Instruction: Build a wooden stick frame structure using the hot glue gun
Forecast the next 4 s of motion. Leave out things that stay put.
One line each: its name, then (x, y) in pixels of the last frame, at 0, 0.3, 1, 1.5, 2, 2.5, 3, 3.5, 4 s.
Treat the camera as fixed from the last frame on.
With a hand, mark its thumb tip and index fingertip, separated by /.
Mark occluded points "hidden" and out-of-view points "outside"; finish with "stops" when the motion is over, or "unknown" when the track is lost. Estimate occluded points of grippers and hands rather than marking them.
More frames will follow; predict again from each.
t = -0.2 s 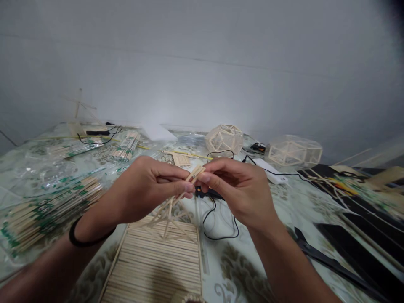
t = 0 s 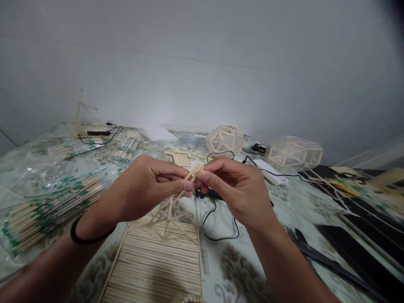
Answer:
double-stick wooden beam: (175, 196) (178, 197) (176, 204) (176, 204) (176, 203) (176, 200) (173, 201) stops
left hand: (193, 186)/(194, 194) (195, 188)/(191, 199) (197, 199)/(196, 210) (196, 198)/(193, 212) (195, 198)/(192, 210) (189, 185)/(197, 187) (132, 203)/(138, 206) (131, 196)/(131, 201) (136, 195)/(135, 200)
right hand: (194, 173)/(199, 181) (242, 154)/(265, 165) (202, 196)/(196, 179) (199, 196)/(198, 186) (205, 196)/(204, 179) (209, 191)/(207, 183) (209, 199)/(215, 196) (211, 203)/(210, 200) (216, 207)/(217, 203)

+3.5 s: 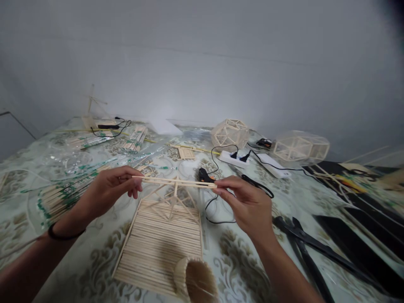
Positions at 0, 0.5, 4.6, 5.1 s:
double-stick wooden beam: (177, 183) (179, 183) (189, 181) (184, 181)
right hand: (214, 188)/(213, 185) (217, 191)/(218, 187) (222, 197)/(227, 194) unknown

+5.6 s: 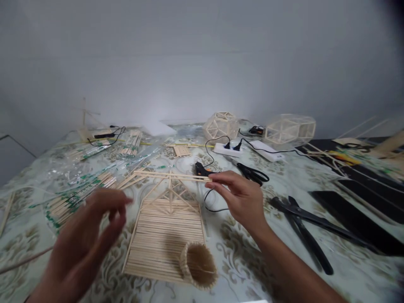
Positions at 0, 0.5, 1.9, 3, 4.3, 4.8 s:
left hand: (111, 218)/(113, 206) (140, 176)/(142, 179) (138, 175)/(137, 183) (139, 174)/(141, 177) (141, 177)/(144, 175) (139, 179)/(143, 178)
right hand: (208, 182)/(207, 179) (207, 181)/(206, 180) (270, 149)/(271, 162) (225, 169)/(222, 162) (201, 182)/(194, 173) (204, 178)/(199, 174)

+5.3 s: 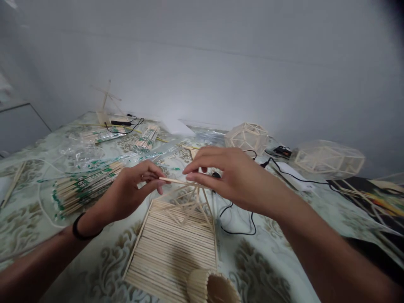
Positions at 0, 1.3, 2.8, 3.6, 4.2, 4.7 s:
left hand: (164, 181)/(163, 181) (165, 181)/(166, 183) (161, 175)/(158, 185) (161, 175)/(158, 181) (161, 176)/(159, 184) (146, 159)/(151, 165)
right hand: (186, 175)/(185, 179) (253, 155)/(269, 168) (233, 194)/(228, 192) (236, 195)/(228, 193) (236, 193)/(230, 191) (239, 194)/(230, 191)

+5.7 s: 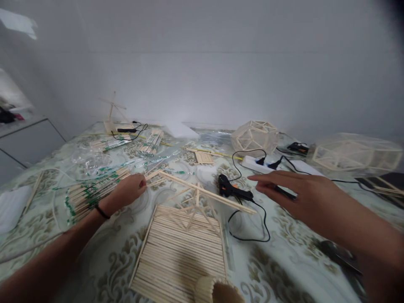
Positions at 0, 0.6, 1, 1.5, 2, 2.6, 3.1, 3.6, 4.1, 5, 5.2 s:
long wooden stick: hidden (151, 170) (148, 156) (149, 168) (147, 140) (128, 126) (131, 127) (134, 130) (136, 130) (94, 240) (115, 244)
short wooden stick piece: hidden hidden hidden hidden hidden hidden (208, 163) (215, 159) (226, 151) (188, 293) (190, 291)
left hand: (149, 186)/(143, 186) (147, 176)/(147, 177) (144, 167)/(144, 167) (152, 171)/(153, 170) (149, 143)/(148, 143) (137, 132)/(137, 137) (138, 131)/(137, 136) (144, 136)/(139, 135) (151, 141)/(145, 140) (128, 251)/(125, 252) (159, 277)/(167, 283)
right hand: (260, 184)/(248, 182) (254, 180)/(243, 180) (235, 192)/(232, 183) (238, 193)/(229, 183) (247, 187)/(236, 177) (210, 167)/(211, 161) (209, 168)/(210, 163) unknown

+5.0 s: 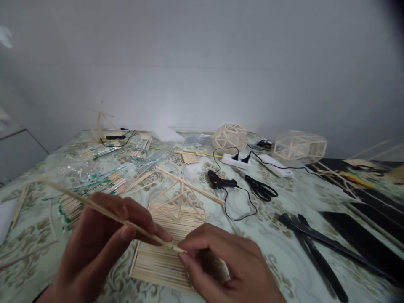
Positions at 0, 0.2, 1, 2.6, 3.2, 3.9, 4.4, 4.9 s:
long wooden stick: (110, 215) (122, 225) (124, 235) (183, 155) (195, 143) (213, 158) (176, 155) (143, 169)
black long-handled cutters: (316, 243) (316, 243) (316, 243) outside (243, 217) (252, 212) (313, 229) (310, 238)
left hand: (134, 221)/(133, 221) (157, 243)/(163, 246) (170, 243)/(168, 251) (210, 202)/(211, 226) (243, 225)/(236, 249) (260, 217)/(247, 236) (198, 192)/(196, 211) (164, 207)/(163, 222)
right hand: (182, 252)/(181, 261) (185, 255)/(185, 266) (180, 248)/(175, 249) (391, 237)/(396, 234) (262, 229)/(253, 208) (256, 215)/(268, 229) (304, 227)/(323, 238) (296, 221)/(287, 217)

